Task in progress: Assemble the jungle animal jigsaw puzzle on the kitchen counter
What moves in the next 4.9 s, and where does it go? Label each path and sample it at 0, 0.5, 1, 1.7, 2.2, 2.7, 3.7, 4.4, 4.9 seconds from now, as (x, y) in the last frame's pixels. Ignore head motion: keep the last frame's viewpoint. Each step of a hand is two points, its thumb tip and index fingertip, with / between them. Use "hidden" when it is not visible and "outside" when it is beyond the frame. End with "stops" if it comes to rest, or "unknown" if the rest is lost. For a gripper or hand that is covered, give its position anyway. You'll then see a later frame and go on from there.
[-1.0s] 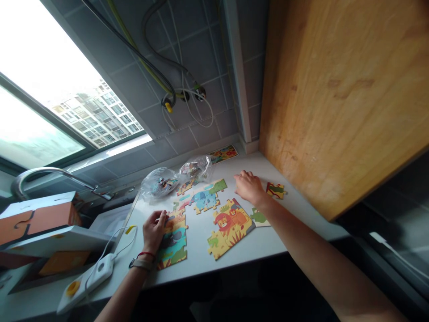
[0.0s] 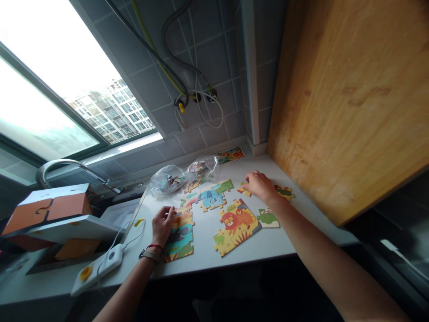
lion section of the puzzle: (237, 226) (237, 226) (238, 224) (235, 226) (232, 226) (232, 227) (230, 226) stops
left hand: (174, 207)/(174, 212) (194, 224)/(195, 223) (240, 262)/(242, 255) (216, 250)/(227, 242) (210, 260)/(221, 239) (215, 257)/(223, 241) (214, 260)/(222, 242) (214, 246)/(223, 239) (226, 243)/(227, 224)
right hand: (243, 186)/(244, 180) (240, 189)/(244, 182) (233, 208)/(233, 201) (232, 213)/(229, 204) (228, 214)/(227, 207) (228, 212)/(227, 207) (229, 213)/(225, 207) (225, 208)/(224, 205) (225, 207)/(224, 207)

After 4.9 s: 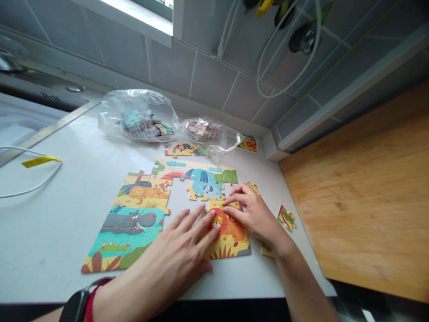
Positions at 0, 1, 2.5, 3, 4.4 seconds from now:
yellow puzzle piece: (253, 188) (250, 191) (235, 189) (233, 188) (247, 187)
right hand: (225, 207)/(221, 206) (246, 195)/(250, 184) (238, 184)/(238, 177) (237, 185)/(236, 177) (263, 173)/(262, 166)

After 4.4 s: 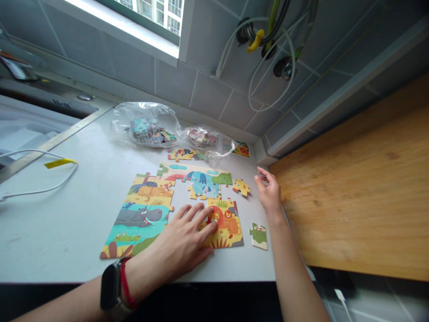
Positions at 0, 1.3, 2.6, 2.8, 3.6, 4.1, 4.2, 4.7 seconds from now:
green treetop corner puzzle piece: (259, 236) (261, 237) (264, 241) (265, 245) (138, 194) (116, 157) (121, 154) (142, 162)
left hand: (213, 247)/(215, 226) outside (186, 243)/(200, 216) (180, 230)/(191, 203) (147, 180)/(153, 175) (135, 163)/(142, 165) (139, 167)/(144, 169) (122, 179)/(135, 164)
right hand: (254, 176)/(253, 170) (261, 246)/(261, 232) (263, 248)/(265, 242) (264, 245)/(269, 234) (154, 177)/(155, 166) (151, 168)/(163, 160) (158, 157)/(167, 152) (152, 154)/(154, 156)

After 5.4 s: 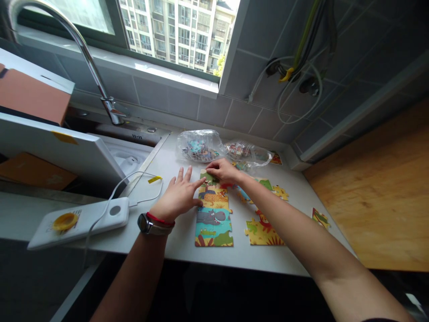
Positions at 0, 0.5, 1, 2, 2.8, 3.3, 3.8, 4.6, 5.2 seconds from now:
puzzle piece with red branches and green leaves: (320, 218) (320, 218) (320, 218) (320, 218) (319, 218) (320, 218) (315, 219) (312, 220) (282, 206)
left hand: (199, 202)/(203, 178) (202, 201)/(203, 183) (206, 199)/(203, 181) (230, 205)/(230, 197) (229, 203)/(229, 197) (229, 203)/(229, 198) (213, 181)/(213, 182) (218, 189)/(217, 184) (217, 191)/(215, 187)
right hand: (206, 171)/(204, 172) (212, 179)/(214, 177) (226, 185)/(231, 189) (279, 199)/(277, 188) (310, 208)/(307, 202) (321, 226)/(319, 216) (321, 224)/(306, 208) (313, 226)/(308, 214) (286, 213)/(281, 204)

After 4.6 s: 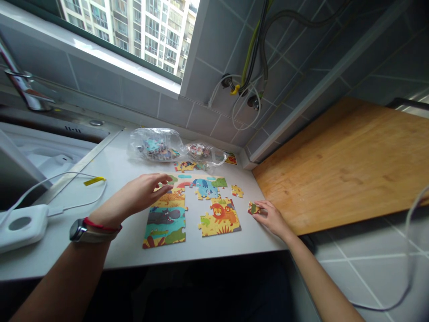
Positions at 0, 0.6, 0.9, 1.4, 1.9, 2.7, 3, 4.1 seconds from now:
puzzle piece with red branches and green leaves: (254, 208) (232, 197) (225, 189) (225, 188) (232, 187) (232, 199) (229, 193) (224, 192)
left hand: (172, 186)/(173, 183) (173, 189)/(172, 186) (173, 191)/(171, 188) (171, 194)/(170, 191) (171, 193)/(170, 191) (174, 193)/(172, 191) (176, 192)/(172, 192) (176, 193)/(173, 194)
right hand: (255, 213)/(252, 204) (235, 204)/(231, 197) (229, 197)/(225, 188) (229, 197)/(225, 187) (236, 189)/(234, 185) (232, 211)/(228, 196) (230, 200)/(226, 190) (226, 197)/(221, 193)

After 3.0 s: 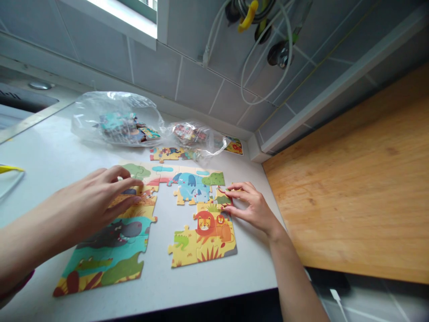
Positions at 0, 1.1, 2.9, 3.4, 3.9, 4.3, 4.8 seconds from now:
yellow puzzle piece: (236, 189) (236, 189) (235, 188) (233, 186) (236, 185) (216, 195) (184, 221)
right hand: (224, 207)/(221, 192) (221, 202)/(215, 194) (234, 193)/(232, 180) (229, 192)/(236, 181) (237, 193)/(237, 179) (223, 205)/(217, 189) (196, 226)/(189, 210)

